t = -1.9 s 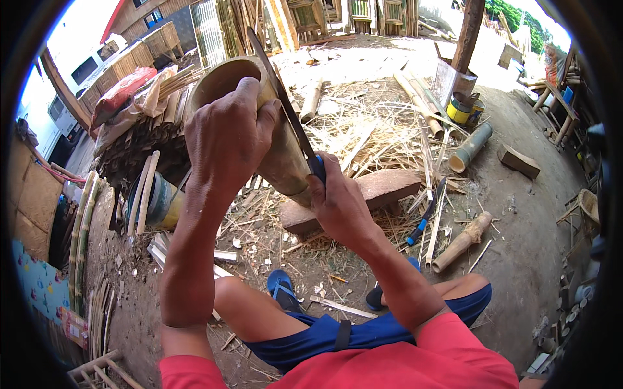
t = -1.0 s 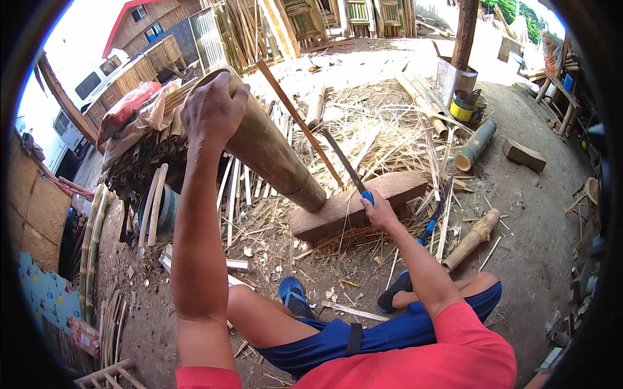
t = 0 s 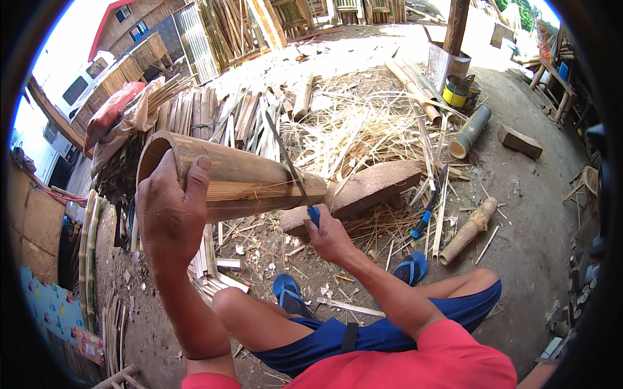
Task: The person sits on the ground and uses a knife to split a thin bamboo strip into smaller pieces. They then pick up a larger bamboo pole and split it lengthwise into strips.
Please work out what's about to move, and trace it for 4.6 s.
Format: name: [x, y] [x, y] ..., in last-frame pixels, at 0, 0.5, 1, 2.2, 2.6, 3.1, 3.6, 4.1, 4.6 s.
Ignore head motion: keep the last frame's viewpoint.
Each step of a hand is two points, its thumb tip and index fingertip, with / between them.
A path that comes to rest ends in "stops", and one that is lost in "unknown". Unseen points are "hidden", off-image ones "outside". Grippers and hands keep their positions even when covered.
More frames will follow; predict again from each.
thick hollow bamboo tube: [234, 178] [225, 180] [219, 188] [231, 188] [232, 184] [237, 186] [239, 185] [240, 195] [239, 209]
long knife with blue handle: [294, 173] [254, 175] [298, 193] [336, 198] [337, 202] [336, 199] [303, 191] [362, 207] [328, 205]
left hand: [198, 163]/[187, 165] [183, 164]/[179, 168] [166, 168]/[168, 174] [197, 188]/[196, 171] [194, 178]/[192, 168] [195, 207]/[198, 188] [204, 229]/[203, 202] [183, 211]/[182, 199] [193, 215]/[183, 198]
right hand: [312, 227]/[319, 219] [294, 226]/[300, 213] [307, 228]/[315, 220] [334, 219]/[339, 230] [333, 221]/[339, 230] [347, 228]/[355, 240] [341, 233]/[348, 237] [366, 226]/[373, 244] [344, 243]/[351, 247]

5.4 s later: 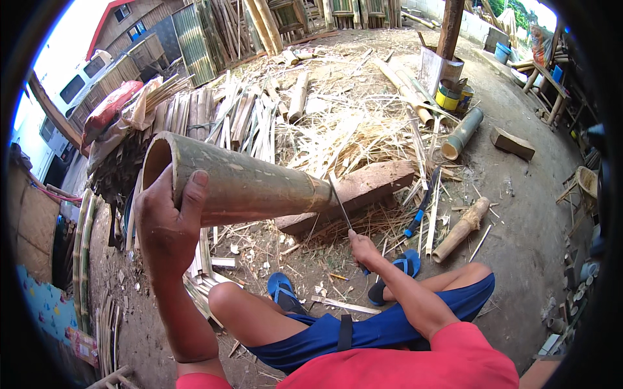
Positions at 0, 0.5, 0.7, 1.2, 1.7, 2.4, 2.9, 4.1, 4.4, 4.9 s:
thick hollow bamboo tube: [240, 183] [236, 184] [228, 188] [218, 197] [212, 192] [217, 195] [227, 188] [236, 182] [239, 186] [232, 193]
long knife with blue handle: [343, 210] [307, 198] [322, 208] [304, 209] [256, 188] [319, 209] [332, 209] [272, 208] [301, 198] [304, 211]
left hand: [202, 169]/[195, 166] [193, 165]/[187, 163] [176, 165]/[174, 165] [163, 203]/[155, 178] [169, 181]/[166, 178] [171, 210]/[168, 201] [175, 206]/[166, 186] [187, 176]/[181, 173] [187, 187]/[183, 183] [174, 193]/[172, 190]
right hand: [343, 227]/[344, 245] [325, 232]/[330, 234] [327, 234]/[330, 244] [318, 236]/[324, 243] [292, 224]/[302, 230] [323, 230]/[328, 245] [342, 229]/[346, 246] [318, 251]/[325, 254] [328, 234]/[334, 243] [326, 239]/[330, 244]

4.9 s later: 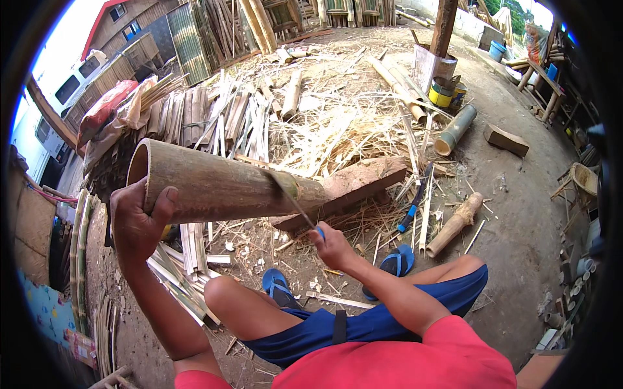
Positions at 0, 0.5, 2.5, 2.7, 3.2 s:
thick hollow bamboo tube: [226, 186] [216, 187] [226, 188] [217, 171] [180, 166]
long knife with blue handle: [297, 206] [326, 209] [321, 204] [338, 215] [313, 217]
left hand: [169, 186]/[167, 183] [165, 194]/[160, 180] [189, 218]/[179, 207] [174, 150]/[158, 141] [159, 103]/[151, 89]
right hand: [319, 233]/[323, 238] [327, 228]/[338, 236] [334, 239]/[339, 250] [344, 228]/[350, 244] [319, 232]/[325, 245]

